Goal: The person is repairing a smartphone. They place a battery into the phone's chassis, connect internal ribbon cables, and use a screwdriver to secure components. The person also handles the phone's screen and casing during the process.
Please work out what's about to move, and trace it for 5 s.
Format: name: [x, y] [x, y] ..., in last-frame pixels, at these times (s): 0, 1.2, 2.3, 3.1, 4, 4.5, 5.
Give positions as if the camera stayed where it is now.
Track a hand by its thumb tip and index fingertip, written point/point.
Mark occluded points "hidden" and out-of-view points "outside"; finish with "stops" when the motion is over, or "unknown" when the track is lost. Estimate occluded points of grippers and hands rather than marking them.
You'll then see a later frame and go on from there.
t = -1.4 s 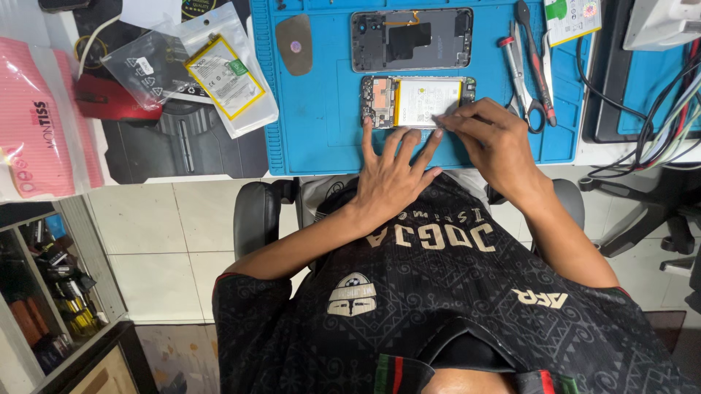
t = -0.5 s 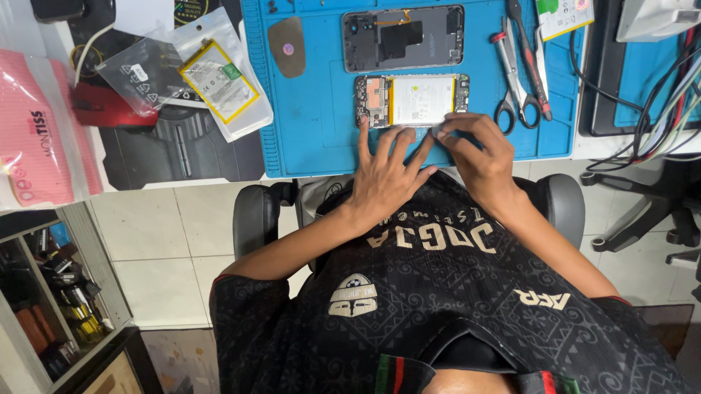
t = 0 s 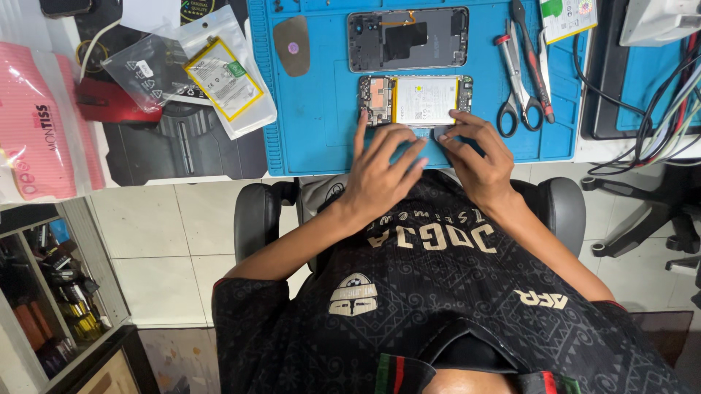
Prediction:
small grey-blue pry pick: [440, 132] hidden [489, 112] [494, 112] [460, 116] stops
left hand: [426, 164]/[423, 143] [391, 128]/[401, 57] [392, 133]/[399, 66] [417, 147]/[434, 131] [434, 158]/[433, 128] stops
right hand: [444, 145]/[445, 140] [447, 141]/[451, 136] [496, 111]/[492, 118] [500, 110]/[490, 117] [461, 116]/[468, 114] stops

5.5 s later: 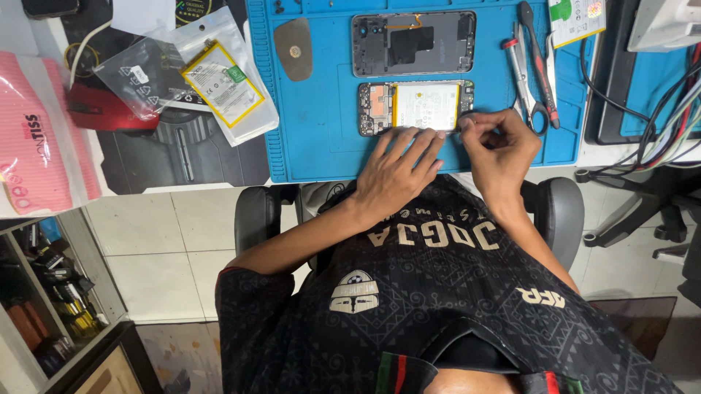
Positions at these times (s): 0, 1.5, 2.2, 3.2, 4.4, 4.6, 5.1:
small grey-blue pry pick: [466, 120] [457, 110] [461, 116] [489, 103] hidden hidden hidden
left hand: [439, 166]/[438, 134] [433, 163]/[436, 134] [437, 164]/[435, 133] [407, 133]/[420, 85] [404, 144]/[419, 96] stops
right hand: [465, 120]/[473, 123] [460, 108]/[469, 108] [467, 114]/[472, 111] [493, 100]/[497, 91] [423, 137]/[435, 88] [423, 127]/[436, 87] [428, 142]/[443, 98]

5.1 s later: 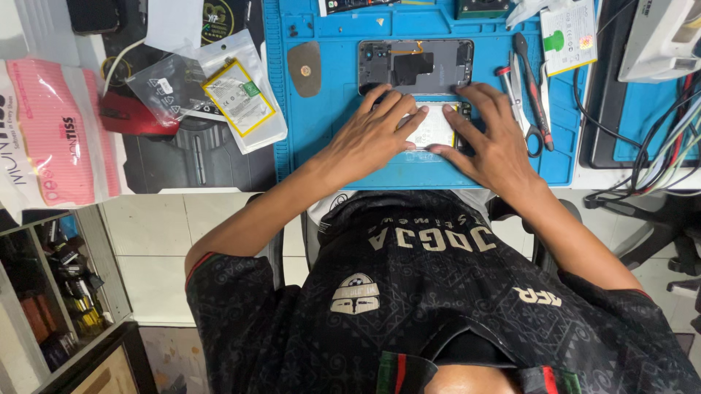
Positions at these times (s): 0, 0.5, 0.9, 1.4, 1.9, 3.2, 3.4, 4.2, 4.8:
left hand: [413, 150]/[423, 109] [396, 150]/[387, 98] [391, 151]/[393, 111] [396, 153]/[394, 109] [392, 155]/[393, 116] [393, 154]/[391, 118] [395, 156]/[390, 119] [398, 160]/[392, 114] [396, 157]/[396, 113]
right hand: [433, 152]/[448, 112] [433, 142]/[456, 99] [406, 161]/[408, 112] [412, 154]/[409, 106] [420, 151]/[407, 106] [417, 149]/[405, 107] [415, 149]/[406, 107] [416, 156]/[423, 100] [418, 157]/[426, 106]

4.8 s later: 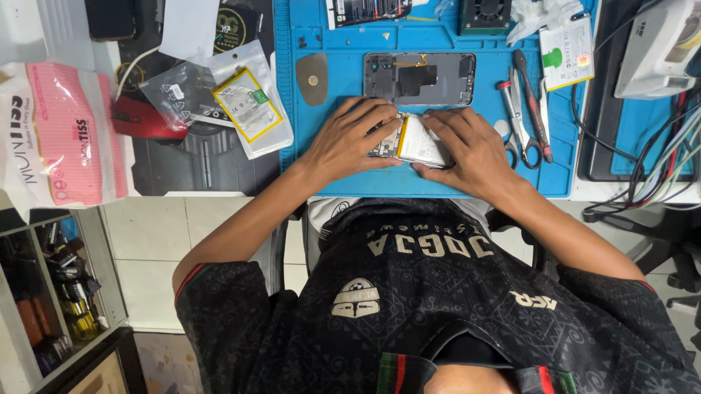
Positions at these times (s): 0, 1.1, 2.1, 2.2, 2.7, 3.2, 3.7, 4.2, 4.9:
opened smartphone chassis with battery: [418, 139] [437, 133] [433, 86] [442, 91] [439, 94] [443, 84] [451, 92] [435, 80] [437, 87]
left hand: [397, 166]/[398, 123] [408, 173]/[424, 115] [436, 118]/[426, 82] [441, 124]/[438, 89] [438, 110]/[436, 85] [434, 129]/[431, 71] [433, 133]/[433, 81] [416, 120]/[403, 62] [415, 98]/[421, 84]
right hand: [418, 166]/[427, 117] [441, 164]/[455, 109] [474, 119]/[472, 110] [482, 85]/[482, 87] [462, 113]/[460, 80] [468, 129]/[483, 60] [471, 85]/[483, 98] [463, 118]/[467, 70] [472, 85]/[467, 90]

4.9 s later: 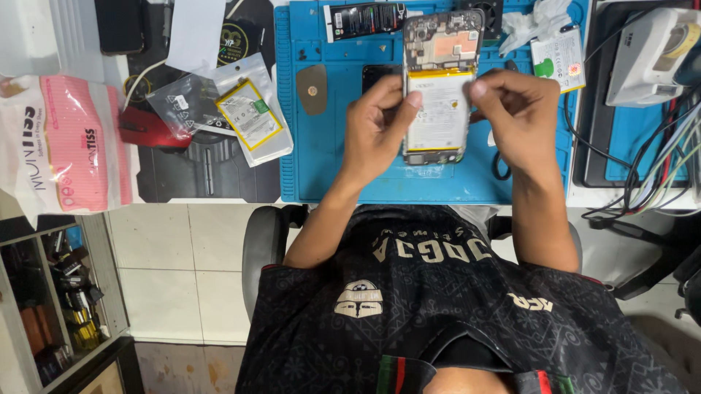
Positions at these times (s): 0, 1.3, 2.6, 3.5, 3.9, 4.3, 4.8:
opened smartphone chassis with battery: [439, 88] [441, 76] [446, 104] [446, 97] stops
left hand: [418, 98]/[423, 85] [455, 90]/[444, 64] [463, 126]/[453, 84] [465, 120]/[451, 84] [467, 118]/[453, 81] [464, 117]/[453, 78] [466, 116]/[454, 73]
right hand: [472, 86]/[468, 91] [433, 145]/[440, 115] [476, 118]/[481, 111] [475, 109]/[481, 104] stops

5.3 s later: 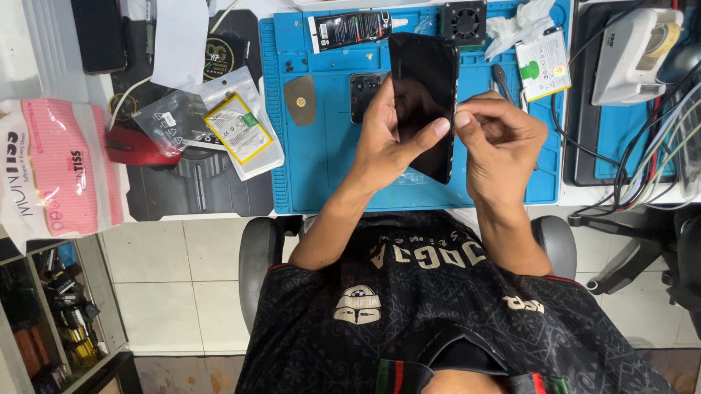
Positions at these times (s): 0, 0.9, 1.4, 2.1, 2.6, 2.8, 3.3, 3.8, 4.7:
opened smartphone chassis with battery: [424, 106] [425, 107] [426, 107] [425, 107] [424, 108] [412, 133] [427, 169] [440, 172] [521, 154]
left hand: [444, 126]/[433, 81] [446, 125]/[432, 83] [446, 126]/[432, 84] [446, 127]/[433, 82] [443, 130]/[432, 84] [414, 169]/[441, 101] [400, 195]/[394, 148] [416, 202]/[413, 196] [438, 215]/[407, 122]
right hand: [457, 115]/[461, 110] [458, 115]/[461, 110] [459, 115]/[461, 110] [459, 115]/[462, 110] [454, 114]/[458, 109] [420, 211]/[444, 158] [448, 206]/[445, 193] [449, 197]/[450, 192] [520, 195]/[516, 206]

